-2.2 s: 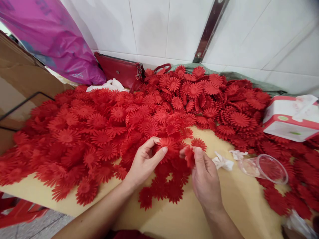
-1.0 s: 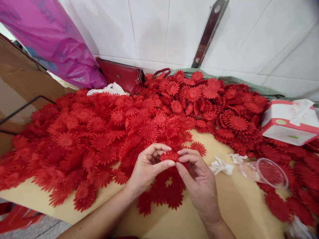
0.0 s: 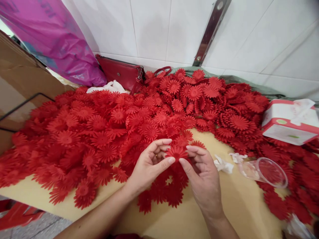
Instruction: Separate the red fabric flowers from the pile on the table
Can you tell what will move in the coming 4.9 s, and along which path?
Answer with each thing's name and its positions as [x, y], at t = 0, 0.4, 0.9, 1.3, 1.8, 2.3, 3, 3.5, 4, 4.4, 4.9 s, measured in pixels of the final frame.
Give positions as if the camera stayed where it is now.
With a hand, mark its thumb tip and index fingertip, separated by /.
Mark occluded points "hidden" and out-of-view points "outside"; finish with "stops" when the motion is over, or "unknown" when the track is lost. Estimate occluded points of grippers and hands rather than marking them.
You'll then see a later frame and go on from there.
stack of red fabric flowers: [176, 153] [175, 155] [170, 157] [175, 154] [176, 153] [194, 150] [181, 155] [177, 162] [196, 150] [181, 153] [175, 152]
left hand: [176, 158]/[173, 143] [175, 156]/[170, 161] [176, 157]/[168, 164] [179, 159]/[175, 161] [178, 158]/[175, 157] [169, 148]/[166, 151] [179, 162]/[178, 150] [177, 160]/[171, 167] [171, 151]/[165, 156] [167, 148]/[164, 146] [172, 152]/[168, 154]
right hand: [181, 158]/[187, 148] [180, 162]/[186, 153] [176, 162]/[178, 151] [181, 159]/[181, 158] [181, 158]/[183, 159] [196, 151]/[202, 150] [180, 157]/[180, 159] [181, 157]/[179, 169] [197, 151]/[194, 160] [185, 154]/[184, 157] [183, 157]/[186, 144]

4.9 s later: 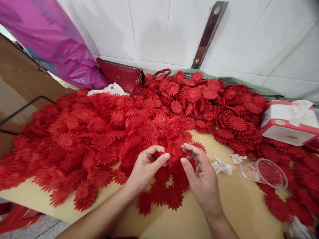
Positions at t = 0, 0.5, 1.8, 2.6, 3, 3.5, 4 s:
stack of red fabric flowers: [174, 153] [177, 155] [182, 157] [188, 152] [185, 149] [186, 154] [175, 154]
left hand: [171, 153]/[167, 156] [174, 156]/[169, 160] [171, 152]/[168, 152] [162, 148]/[159, 148] [163, 147]/[160, 148] [163, 147]/[160, 149] [177, 160]/[172, 157]
right hand: [182, 158]/[184, 146] [185, 157]/[187, 157] [182, 158]/[181, 165] [184, 157]/[179, 164] [185, 155]/[182, 157] [187, 155]/[184, 159] [181, 159]/[180, 161]

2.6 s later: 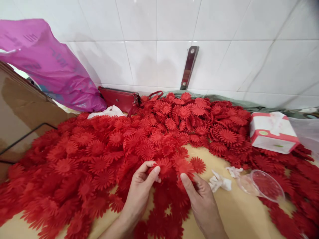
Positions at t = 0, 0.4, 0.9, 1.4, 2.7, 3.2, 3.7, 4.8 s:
stack of red fabric flowers: [183, 169] [181, 166] [183, 171] [171, 173] [158, 166] [165, 171] [169, 176] [164, 169]
left hand: [158, 167]/[156, 167] [159, 166]/[157, 167] [159, 166]/[157, 168] [172, 178]/[169, 176] [156, 166]/[153, 150] [167, 172]/[165, 176] [173, 182]/[167, 190] [162, 168]/[158, 166]
right hand: [180, 175]/[177, 183] [181, 172]/[179, 174] [183, 172]/[181, 177] [177, 177]/[177, 179] [186, 175]/[187, 164] [177, 182]/[177, 171] [175, 181]/[175, 184] [196, 166]/[200, 167]

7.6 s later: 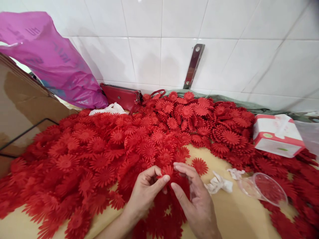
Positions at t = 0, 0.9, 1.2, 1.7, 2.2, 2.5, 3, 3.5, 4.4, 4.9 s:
stack of red fabric flowers: [168, 173] [164, 163] [163, 163] hidden hidden hidden hidden hidden hidden hidden
red fabric flower: [199, 167] [199, 167] [199, 167] [199, 167] [199, 167] [198, 167] hidden hidden [183, 173] [183, 173]
small stack of red fabric flowers: hidden hidden hidden hidden hidden hidden hidden hidden [184, 141] [192, 150]
heap of loose red fabric flowers: [99, 163] [99, 163] [99, 163] [99, 163] [98, 165] [97, 165] [97, 165] [97, 165] [83, 161] [82, 161]
left hand: [171, 176]/[163, 181] [164, 166]/[162, 162] [161, 165]/[162, 165] [159, 176]/[160, 164] [189, 211]/[202, 196] [174, 188]/[183, 184] [175, 227]/[191, 220] [199, 185]/[206, 175] [141, 134]/[143, 130] [158, 141]/[161, 134]
right hand: [175, 182]/[176, 170] [191, 169]/[198, 160] [182, 174]/[187, 164] [176, 179]/[177, 167] [214, 164]/[211, 156] [203, 168]/[195, 166] [184, 175]/[175, 166] [213, 157]/[208, 154] [181, 144]/[181, 138] [198, 146]/[191, 144]

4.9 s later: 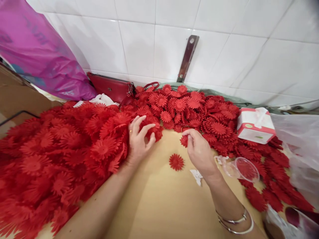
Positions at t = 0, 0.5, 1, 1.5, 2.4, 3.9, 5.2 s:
red fabric flower: [176, 162] [179, 156] [184, 154] [180, 181] hidden hidden hidden
small stack of red fabric flowers: [185, 141] [187, 157] [196, 155] [194, 158] [194, 148] [182, 149] [182, 146]
red fabric flower: hidden [156, 133] [169, 150] [175, 158] stops
left hand: [153, 133]/[155, 127] [148, 134]/[157, 131] [160, 148]/[166, 151] [167, 148]/[168, 148] [164, 137]/[165, 133] [181, 147]/[180, 144] [178, 143]/[177, 141]
right hand: [190, 137]/[183, 135] [179, 151]/[180, 159] [188, 147]/[190, 156] [182, 151]/[183, 154] [196, 149]/[195, 141] [180, 150]/[180, 146] [184, 149]/[188, 137]

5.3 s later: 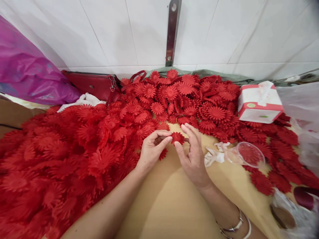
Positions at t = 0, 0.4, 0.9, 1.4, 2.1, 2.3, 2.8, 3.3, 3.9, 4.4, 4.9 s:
small stack of red fabric flowers: [177, 139] [180, 141] [181, 143] [186, 149] [190, 147] [183, 147] [173, 137] [173, 139] [176, 136] stops
left hand: [172, 137]/[171, 135] [175, 139]/[176, 140] [176, 141]/[174, 140] [181, 148]/[176, 148] [178, 142]/[175, 140] [179, 145]/[178, 147] [176, 138]/[171, 142] [176, 142]/[174, 145] [176, 140]/[173, 142] [176, 140]/[175, 142] [175, 142]/[175, 144]
right hand: [177, 143]/[181, 126] [178, 142]/[175, 134] [177, 143]/[175, 139] [176, 142]/[180, 147] [183, 139]/[184, 144] [177, 144]/[180, 139] [174, 145]/[178, 131] [176, 144]/[174, 136] [179, 141]/[179, 133] [179, 141]/[176, 137] [179, 143]/[176, 141]

